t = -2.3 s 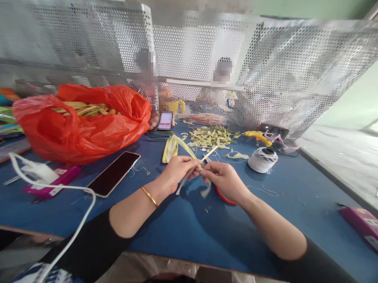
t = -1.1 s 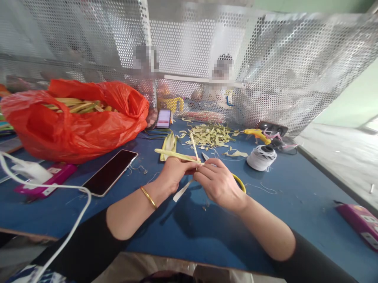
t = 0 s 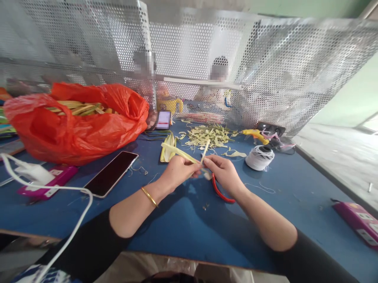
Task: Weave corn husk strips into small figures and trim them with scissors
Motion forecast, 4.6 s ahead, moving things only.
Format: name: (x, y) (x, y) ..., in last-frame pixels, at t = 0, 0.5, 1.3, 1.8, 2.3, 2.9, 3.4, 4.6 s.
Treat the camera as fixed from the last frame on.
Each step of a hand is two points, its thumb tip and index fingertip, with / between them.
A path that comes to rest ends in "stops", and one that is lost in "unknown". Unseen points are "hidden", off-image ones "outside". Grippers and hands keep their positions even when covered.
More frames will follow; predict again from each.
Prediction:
woven corn husk strips: (200, 164) (203, 175) (196, 163) (198, 159) (198, 160) (200, 163) (193, 160) (196, 161)
left hand: (206, 166)/(203, 167) (209, 174)/(206, 180) (201, 162)/(199, 167) (200, 161)/(204, 159) (205, 161)/(204, 162) (208, 165)/(206, 163) (200, 160)/(198, 160) (204, 163)/(199, 166)
right hand: (203, 160)/(205, 169) (224, 147)/(223, 150) (203, 168)/(202, 172) (203, 166)/(202, 169) (192, 178)/(189, 179) (203, 161)/(204, 166) (203, 173)/(192, 173) (208, 164)/(204, 162)

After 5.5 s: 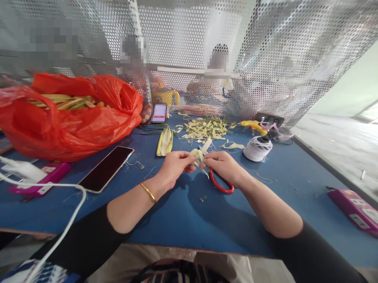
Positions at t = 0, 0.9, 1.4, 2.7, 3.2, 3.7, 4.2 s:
woven corn husk strips: (198, 156) (198, 157) (199, 158) (210, 179) (197, 158) (195, 155) (194, 152)
left hand: (203, 156)/(197, 159) (198, 158)/(197, 161) (201, 161)/(200, 163) (215, 186)/(208, 191) (207, 160)/(199, 165) (201, 157)/(197, 159) (204, 157)/(197, 160)
right hand: (205, 163)/(201, 171) (203, 165)/(202, 173) (201, 163)/(201, 172) (207, 150)/(208, 156) (204, 153)/(207, 164) (206, 153)/(207, 157) (192, 167)/(194, 172)

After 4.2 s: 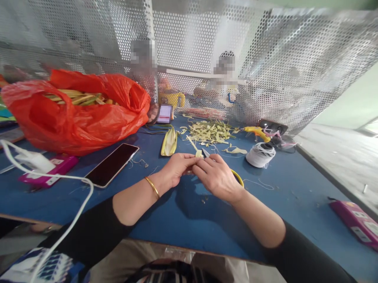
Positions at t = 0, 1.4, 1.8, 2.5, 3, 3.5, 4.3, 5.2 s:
woven corn husk strips: (198, 154) (197, 153) (199, 155) (199, 159) (201, 164) (205, 168) (200, 153) (199, 154)
left hand: (209, 159)/(201, 162) (199, 154)/(199, 153) (209, 158)/(201, 161) (206, 150)/(200, 161) (207, 163)/(202, 167) (211, 165)/(208, 174) (208, 155)/(205, 153) (203, 155)/(202, 156)
right hand: (196, 168)/(198, 174) (205, 155)/(206, 159) (198, 164)/(203, 171) (209, 154)/(205, 155) (209, 159)/(209, 167) (203, 157)/(203, 164) (196, 163)/(203, 176) (200, 160)/(203, 166)

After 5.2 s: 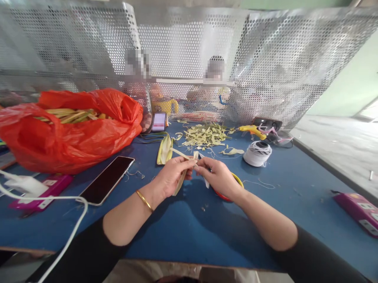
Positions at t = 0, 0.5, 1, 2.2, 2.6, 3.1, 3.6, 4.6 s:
woven corn husk strips: (194, 160) (194, 162) (198, 172) (205, 179) (194, 158) (193, 161) (189, 158) (199, 174)
left hand: (198, 161)/(197, 162) (202, 161)/(196, 166) (207, 169)/(203, 177) (212, 177)/(207, 185) (200, 159)/(198, 155) (198, 163)/(196, 159) (197, 159)/(195, 163) (208, 176)/(204, 180)
right hand: (196, 166)/(199, 172) (199, 169)/(203, 179) (198, 162)/(202, 168) (203, 158)/(204, 165) (192, 170)/(197, 180) (193, 174)/(201, 185) (197, 168)/(199, 174) (206, 153)/(206, 160)

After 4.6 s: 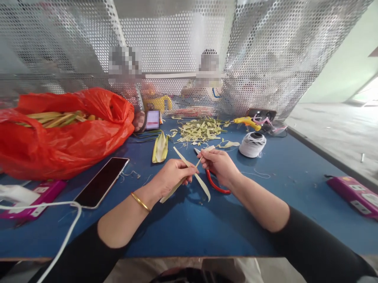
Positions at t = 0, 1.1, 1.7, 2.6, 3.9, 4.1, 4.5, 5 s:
woven corn husk strips: (194, 169) (189, 164) (193, 157) (200, 152) (198, 183) (192, 174) (189, 159) (187, 158)
left hand: (203, 170)/(199, 174) (195, 158)/(191, 167) (194, 161)/(194, 153) (188, 152)/(195, 150) (207, 177)/(207, 187) (199, 166)/(200, 176) (192, 161)/(194, 160) (193, 158)/(193, 157)
right hand: (199, 147)/(200, 155) (195, 159)/(194, 165) (196, 155)/(194, 159) (206, 145)/(203, 151) (192, 161)/(195, 167) (197, 156)/(199, 160) (196, 159)/(195, 165) (192, 164)/(188, 167)

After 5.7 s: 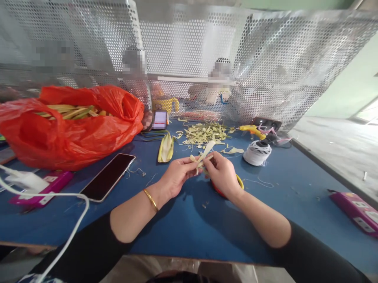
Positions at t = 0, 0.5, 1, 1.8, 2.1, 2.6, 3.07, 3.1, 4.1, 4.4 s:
woven corn husk strips: (200, 160) (191, 157) (198, 162) (199, 159) (195, 157) (194, 156) (197, 157) (197, 158) (198, 163) (198, 164)
left hand: (206, 164)/(205, 161) (195, 157)/(192, 157) (209, 166)/(202, 172) (205, 163)/(201, 170) (202, 158)/(198, 164) (199, 158)/(197, 160) (201, 160)/(199, 162) (201, 160)/(197, 161) (201, 166)/(195, 162) (200, 166)/(195, 162)
right hand: (205, 160)/(206, 166) (203, 164)/(195, 163) (202, 161)/(202, 168) (208, 154)/(206, 155) (205, 159)/(201, 163) (196, 166)/(196, 170) (210, 151)/(208, 154) (209, 152)/(207, 155) (201, 161)/(201, 166) (202, 164)/(201, 169)

